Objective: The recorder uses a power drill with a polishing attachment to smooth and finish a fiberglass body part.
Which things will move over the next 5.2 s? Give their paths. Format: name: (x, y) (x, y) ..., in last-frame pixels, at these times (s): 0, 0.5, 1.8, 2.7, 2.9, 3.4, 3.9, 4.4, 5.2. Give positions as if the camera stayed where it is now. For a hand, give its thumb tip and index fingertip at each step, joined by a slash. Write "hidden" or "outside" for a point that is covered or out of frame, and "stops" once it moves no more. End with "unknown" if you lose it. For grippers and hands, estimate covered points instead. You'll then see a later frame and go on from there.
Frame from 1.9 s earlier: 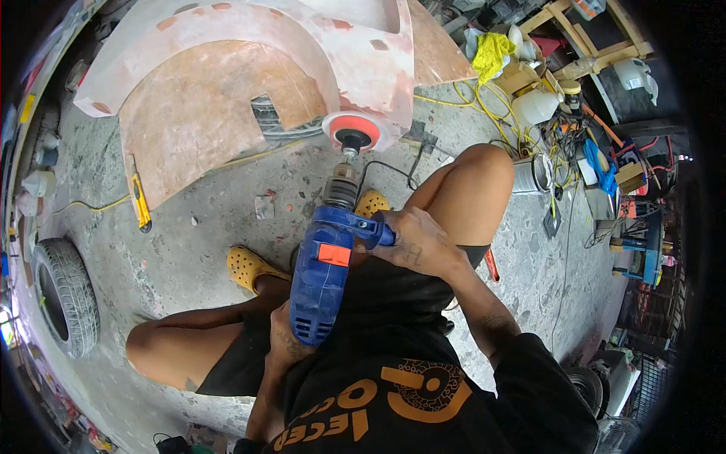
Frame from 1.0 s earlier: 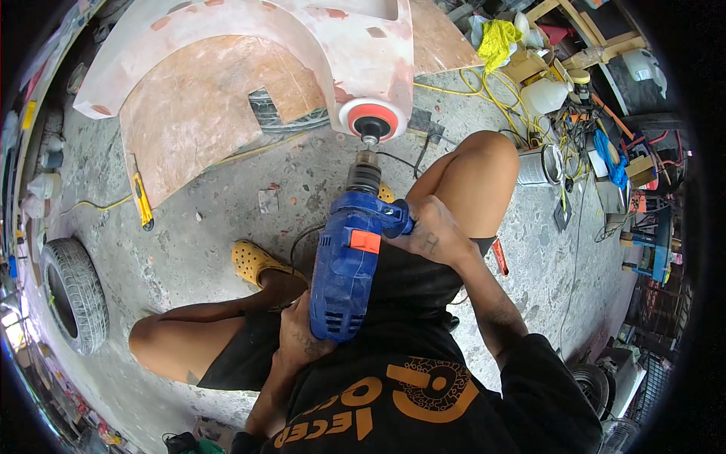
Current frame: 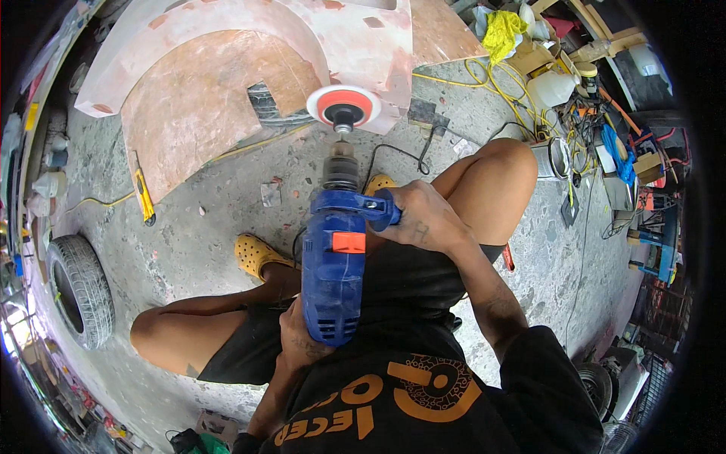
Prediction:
blue power drill with polishing disc: (336, 245) (354, 243) (334, 246) (354, 244) (349, 243) (351, 243) (356, 243) (362, 243) (356, 243)
left hand: (344, 324)/(320, 290) (348, 315)/(330, 290) (346, 324)/(319, 287) (352, 324)/(328, 276) stops
right hand: (375, 227)/(390, 212) (391, 224)/(396, 214) (376, 221)/(385, 207) (391, 222)/(398, 213) (384, 221)/(393, 212) (386, 223)/(395, 208) (390, 223)/(396, 210) (396, 227)/(403, 213) (397, 219)/(398, 207)

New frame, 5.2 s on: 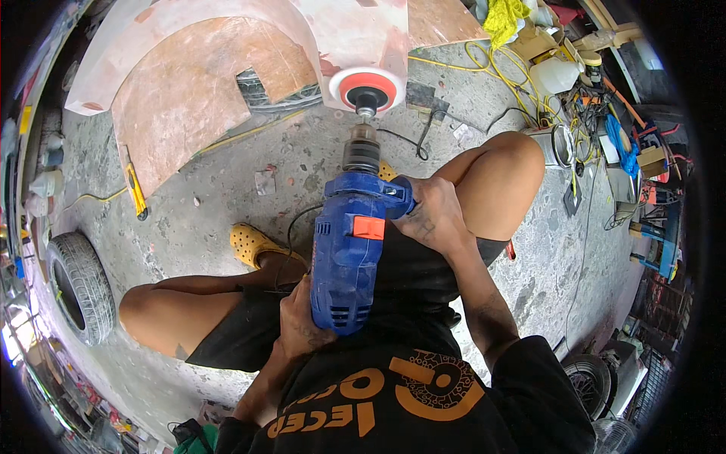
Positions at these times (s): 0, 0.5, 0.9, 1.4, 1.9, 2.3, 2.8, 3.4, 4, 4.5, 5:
blue power drill with polishing disc: (351, 233) (358, 233) (339, 232) (336, 232) (343, 233) (351, 232) (341, 232) (342, 232) (331, 234) (340, 234) (337, 232)
left hand: (349, 311)/(324, 272) (347, 314)/(326, 273) (345, 314)/(321, 275) (329, 307)/(310, 271) (342, 327)/(312, 274) (349, 329)/(315, 276) (346, 327)/(314, 276) (347, 326)/(312, 277) stops
right hand: (394, 209)/(395, 196) (396, 207)/(400, 196) (381, 204)/(386, 191) (374, 202)/(382, 193) (376, 204)/(386, 195) (383, 204)/(390, 196) (376, 202)/(385, 197) (373, 203)/(382, 194) (365, 204)/(374, 198) (373, 203)/(375, 192) (371, 203)/(377, 195)

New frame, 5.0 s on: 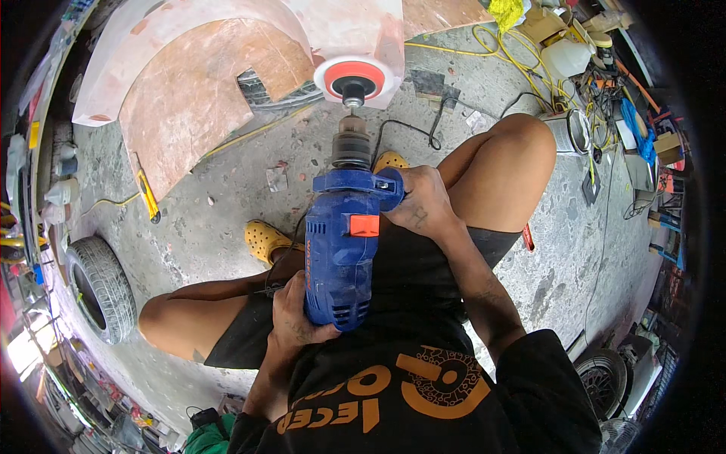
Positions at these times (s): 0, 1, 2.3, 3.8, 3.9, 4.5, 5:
blue power drill with polishing disc: (344, 228) (346, 228) (342, 228) (349, 229) (349, 229) (351, 227) (369, 225)
left hand: (352, 324)/(316, 272) (352, 324)/(319, 271) (351, 322)/(317, 269) (353, 319)/(321, 267) (354, 319)/(321, 267) (357, 316)/(322, 265) (366, 316)/(331, 268)
right hand: (378, 197)/(384, 189) (378, 197)/(388, 190) (379, 196)/(383, 188) (382, 199)/(389, 189) (383, 198)/(389, 188) (382, 195)/(391, 187) (391, 198)/(398, 191)

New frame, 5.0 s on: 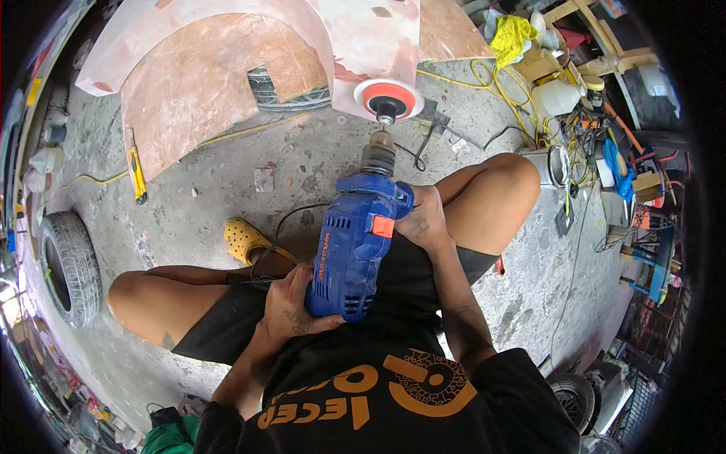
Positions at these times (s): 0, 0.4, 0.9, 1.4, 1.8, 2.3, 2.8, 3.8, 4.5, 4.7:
blue power drill with polishing disc: (357, 230) (359, 228) (361, 228) (350, 228) (375, 237) (438, 267) (434, 263) (292, 226) (319, 225) (324, 224)
left hand: (346, 318)/(316, 268) (349, 320)/(317, 269) (352, 317)/(319, 270) (345, 318)/(314, 270) (307, 186)/(258, 147) (418, 121)/(329, 71) (397, 112)/(320, 68) (262, 306)/(242, 253) (280, 290)/(266, 262) (284, 290)/(269, 262)
right hand: (381, 208)/(388, 202) (379, 207)/(388, 201) (380, 207)/(392, 202) (372, 206)/(380, 200) (398, 219)/(406, 205) (462, 243)/(476, 221) (456, 243)/(464, 224) (326, 212)/(330, 205) (338, 208)/(340, 204) (339, 207)/(342, 203)

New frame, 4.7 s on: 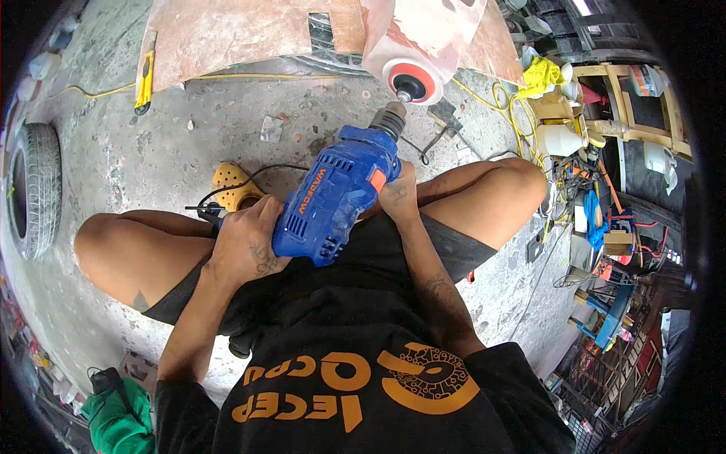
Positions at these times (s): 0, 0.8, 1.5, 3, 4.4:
blue power drill with polishing disc: (345, 184) (357, 188) stops
left hand: (284, 246)/(279, 210) (294, 249)/(290, 214) (300, 249)/(296, 216) (310, 254)/(306, 211) (317, 261)/(309, 221)
right hand: (360, 172)/(364, 169) (367, 174)/(369, 169) (372, 173)/(373, 165) (375, 172)/(379, 164) (369, 167)/(373, 159)

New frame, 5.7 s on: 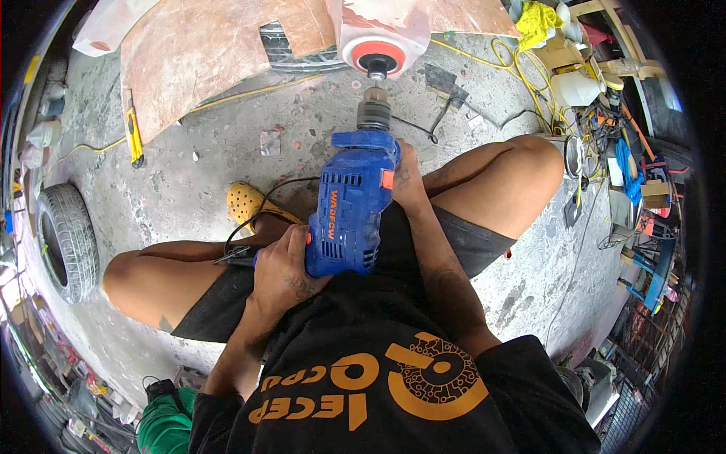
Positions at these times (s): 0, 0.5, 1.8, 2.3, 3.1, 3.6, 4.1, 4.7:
blue power drill with polishing disc: (355, 188) (363, 189) (371, 187) (369, 188) (364, 185) (367, 185) (351, 181) (368, 184)
right hand: (366, 166)/(370, 147) (374, 167)/(385, 143) (381, 164)/(385, 148) (377, 172)/(392, 142) (387, 159)/(388, 137) (385, 157)/(382, 142) (375, 156)/(372, 134) (386, 157)/(385, 141)

